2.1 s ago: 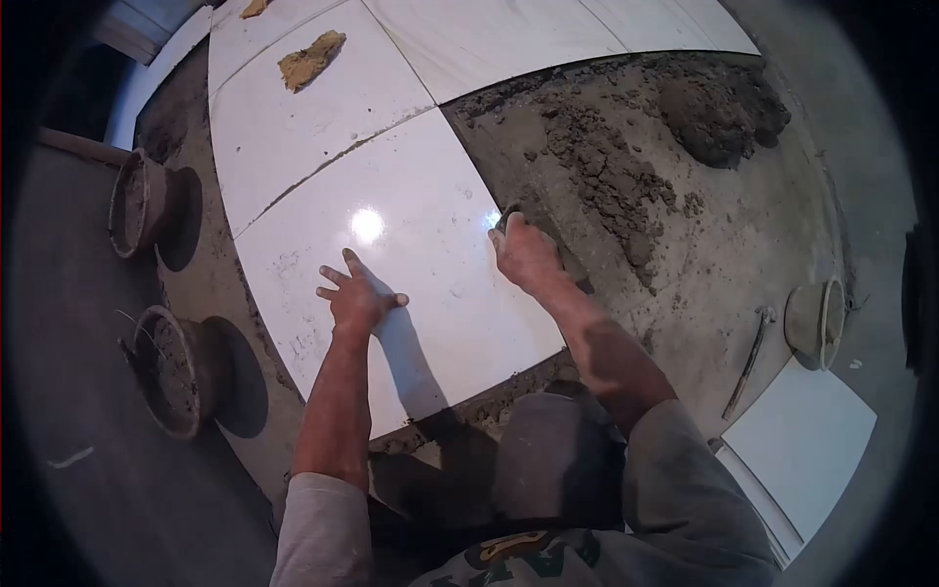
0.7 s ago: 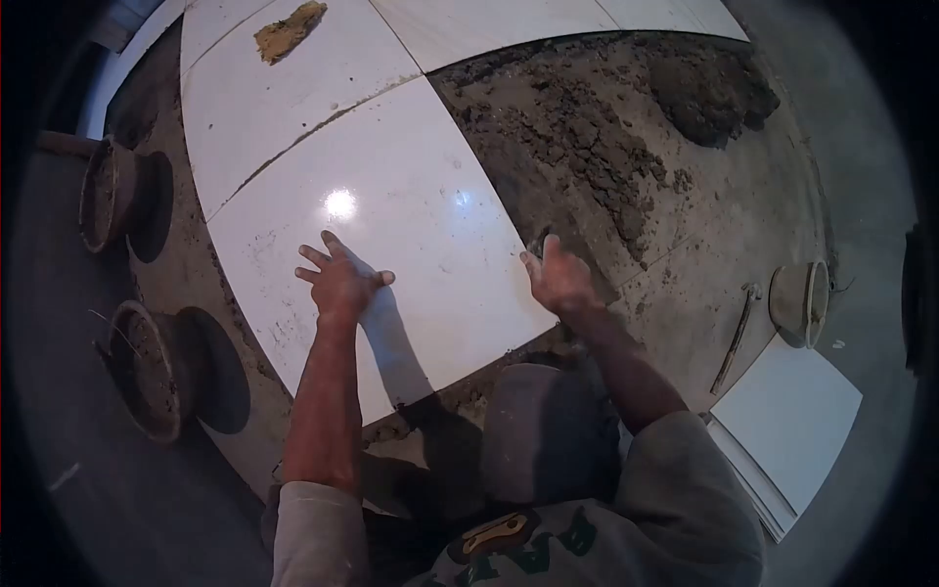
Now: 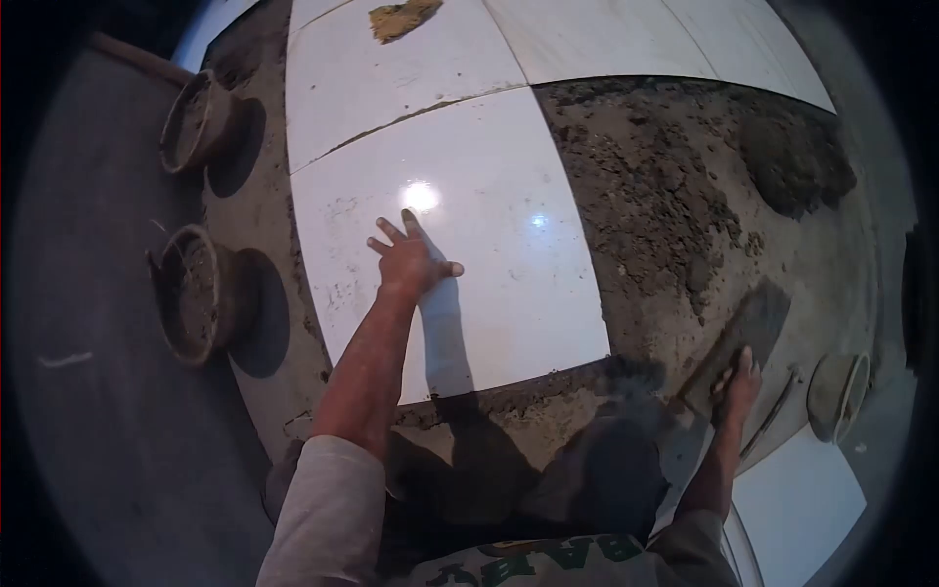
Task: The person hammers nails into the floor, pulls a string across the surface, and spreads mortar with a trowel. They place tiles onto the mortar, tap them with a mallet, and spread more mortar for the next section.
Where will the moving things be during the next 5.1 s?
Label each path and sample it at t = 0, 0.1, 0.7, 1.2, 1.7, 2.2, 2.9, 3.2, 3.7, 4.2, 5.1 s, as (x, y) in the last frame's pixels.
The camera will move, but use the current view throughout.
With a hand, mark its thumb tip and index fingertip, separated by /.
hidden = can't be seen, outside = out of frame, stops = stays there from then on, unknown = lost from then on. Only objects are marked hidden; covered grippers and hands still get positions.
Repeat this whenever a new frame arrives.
large white tile with brown back: (452, 242) (452, 242) (452, 242) (453, 236) (456, 236) (456, 232) (456, 235) (459, 234) stops
flat rectangular float trowel: (738, 349) (738, 373) (720, 399) stops
left hand: (459, 274)/(401, 213) (455, 275)/(399, 213) (408, 277)/(396, 267) (316, 386)/(310, 380) (340, 395)/(336, 394) (347, 388)/(341, 391) (348, 387)/(343, 393) (349, 386)/(342, 396) (342, 387)/(337, 389) (344, 390)/(337, 388) (340, 375)/(332, 375)
right hand: (748, 348)/(739, 353) (745, 371)/(738, 378) (682, 318)/(694, 300) (594, 303)/(610, 289) (587, 308)/(609, 310) (584, 304)/(612, 302) (590, 301)/(616, 301) (596, 294)/(623, 293) (602, 285)/(594, 297) (613, 277)/(606, 285) (613, 278)/(604, 289)

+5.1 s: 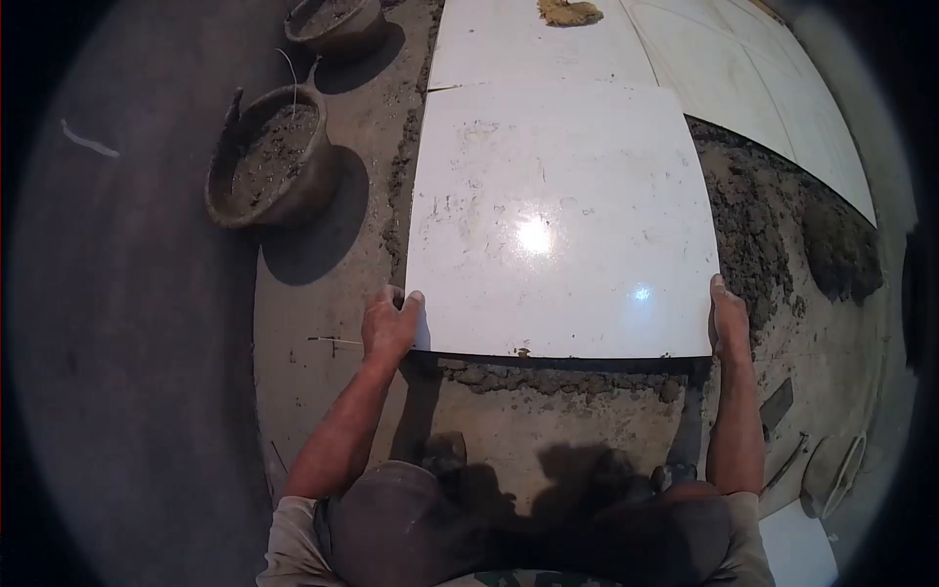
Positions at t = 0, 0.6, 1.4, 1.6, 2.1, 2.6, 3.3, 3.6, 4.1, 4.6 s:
large white tile with brown back: (562, 220) (560, 218) (576, 370) (570, 433) (407, 424) (331, 425) (241, 405) (235, 400) (239, 398) (229, 416)
left hand: (418, 293)/(398, 296) (402, 274)/(398, 295) (358, 418)/(348, 439) (347, 518)/(340, 536) (324, 572)/outside (317, 559)/(309, 563) (213, 524)/(223, 522) (201, 516)/(216, 515) (202, 510)/(216, 507) (233, 478)/(247, 482)
right hand: (717, 276)/(700, 290) (709, 290)/(700, 315) (796, 384)/(795, 421) (800, 412)/(807, 443) (429, 304)/(499, 310) (260, 306)/(272, 302) (178, 300)/(181, 308) (171, 291)/(178, 299) (176, 277)/(192, 291) (416, 430)/(425, 431)

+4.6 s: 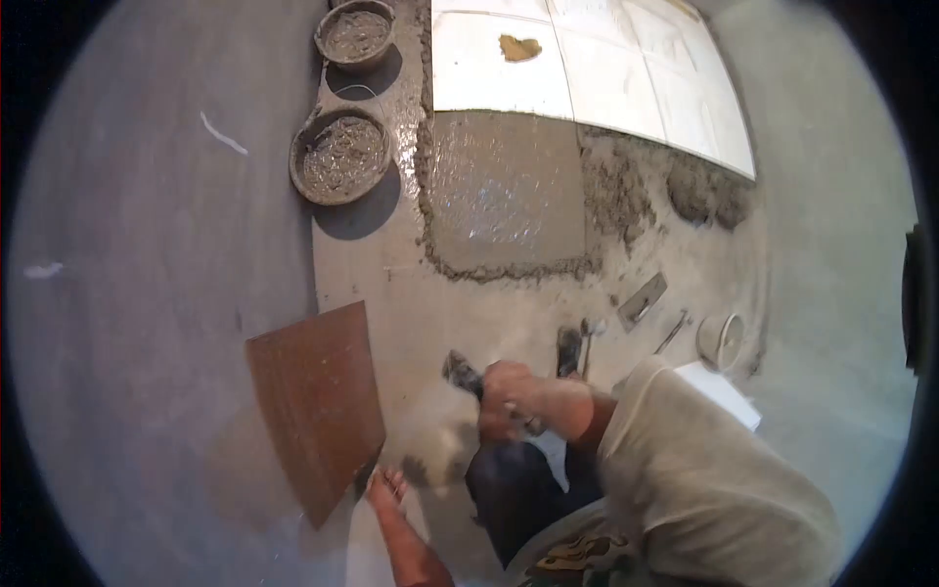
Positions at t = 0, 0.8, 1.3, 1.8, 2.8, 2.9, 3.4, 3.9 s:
white bucket with wire handle: (722, 339) (722, 339) (722, 339) (722, 339) (722, 339) (722, 339) (735, 385) (733, 383)
left hand: (375, 472)/(384, 469) (676, 439)/(661, 438) (717, 407)/(700, 410) (794, 372)/(773, 339) (827, 380)/(811, 373) (826, 375)/(810, 369) (812, 379)/(799, 377) (809, 380)/(799, 373)
right hand: (500, 385)/(503, 384) (698, 443)/(692, 440) (768, 401)/(762, 407) (830, 367)/(825, 360) (810, 447)/(807, 444) (807, 436)/(803, 435) (769, 386)/(766, 391) (772, 385)/(771, 381)

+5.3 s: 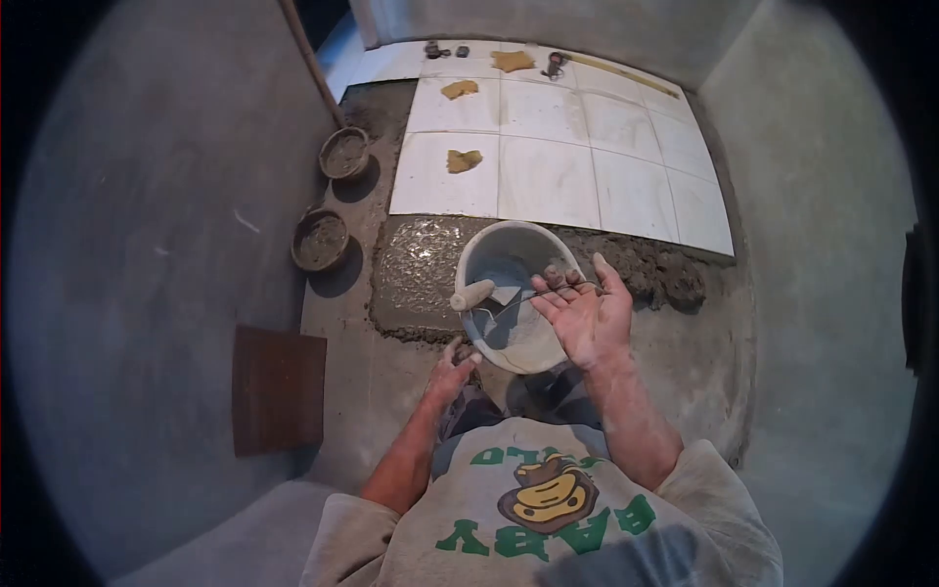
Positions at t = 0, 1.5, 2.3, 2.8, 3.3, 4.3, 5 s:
white bucket with wire handle: (519, 296) (548, 313) (617, 358) (627, 378) stops
left hand: (478, 358)/(456, 339) (484, 323)/(476, 324) (484, 310)/(472, 314) (523, 316)/(510, 318) (526, 309)/(516, 313) (455, 311)/(451, 315) (593, 359)/(588, 353)
right hand: (598, 257)/(574, 273) (568, 305)/(562, 314) (643, 359)/(642, 363) (646, 380)/(645, 384) (636, 385)/(637, 391) (554, 439)/(557, 446) (582, 430)/(582, 436)

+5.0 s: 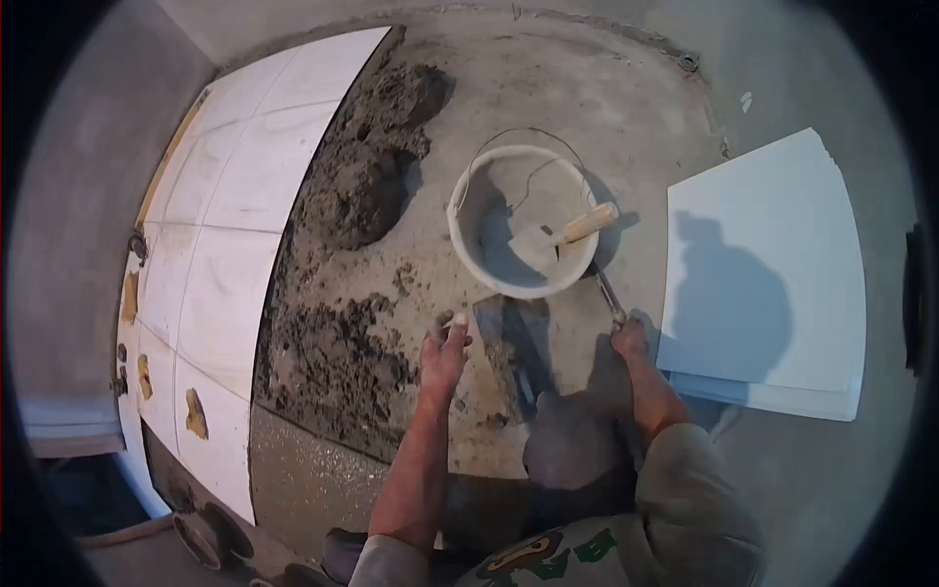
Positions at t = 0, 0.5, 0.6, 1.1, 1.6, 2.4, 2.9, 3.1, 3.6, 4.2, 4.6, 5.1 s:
white bucket with wire handle: (522, 223) (522, 223) (522, 223) (522, 223) (522, 223) (528, 224) (565, 224) (581, 233) (579, 231) (582, 231) (569, 230) (555, 217)
small trowel with wooden handle: (558, 239) (558, 239) (558, 239) (560, 246) (545, 221) (537, 217) (608, 203) (614, 214) (593, 273) (577, 270) (587, 257) (589, 242)
metal claw hammer: (607, 293) (610, 341) (617, 319) (616, 336) (614, 351) stops
left hand: (461, 321)/(453, 319) (485, 278)/(474, 285) (469, 303)/(456, 310) (365, 378)/(367, 382) (423, 300)/(409, 294) (533, 283)/(516, 278) (562, 285)/(530, 267) (567, 292)/(533, 252) (564, 299)/(529, 253) (566, 292)/(533, 245) (557, 290)/(523, 266) (537, 274)/(495, 255)
right hand: (618, 325)/(628, 322) (609, 390)/(618, 386) (609, 338)/(616, 335) (570, 238)/(569, 219) (567, 229)/(566, 222) (550, 249)/(549, 238) (618, 229)/(613, 210) (622, 243)/(621, 231) (601, 311)/(605, 288) (585, 299)/(589, 285) (598, 293)/(601, 289) (600, 280)/(602, 273)

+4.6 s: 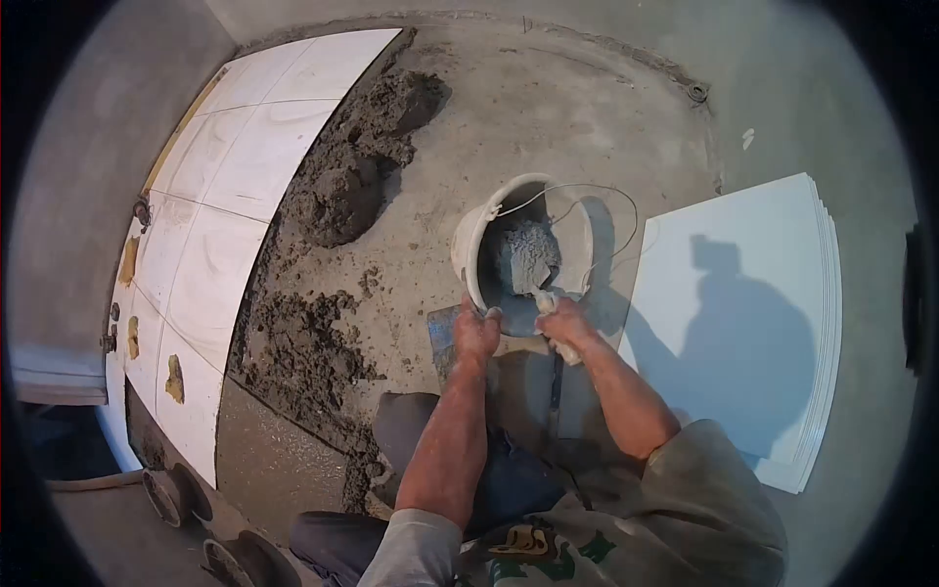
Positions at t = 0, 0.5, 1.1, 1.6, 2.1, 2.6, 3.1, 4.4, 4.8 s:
white bucket with wire handle: (522, 255) (510, 241) (487, 243) (487, 243) (487, 243) (487, 243) (487, 243) (487, 243) hidden
small trowel with wooden handle: (537, 283) (538, 269) (510, 264) (510, 265) (511, 259) (391, 375) (268, 493) (229, 510) (224, 510)
left hand: (498, 312)/(470, 285) (480, 295)/(443, 272) (433, 308)/(415, 309) (281, 371)/(283, 357) (283, 455)/(289, 445) (240, 485)/(244, 473) (232, 528)/(234, 518) (211, 559)/(210, 549) (212, 556)/(212, 547)
right hand: (542, 320)/(547, 316) (542, 309)/(549, 301) (531, 302)/(531, 288) (524, 303)/(524, 295) (521, 293)/(524, 291) (379, 385)/(384, 371) (286, 514)/(290, 507) (246, 528)/(246, 526) (233, 526)/(236, 524)

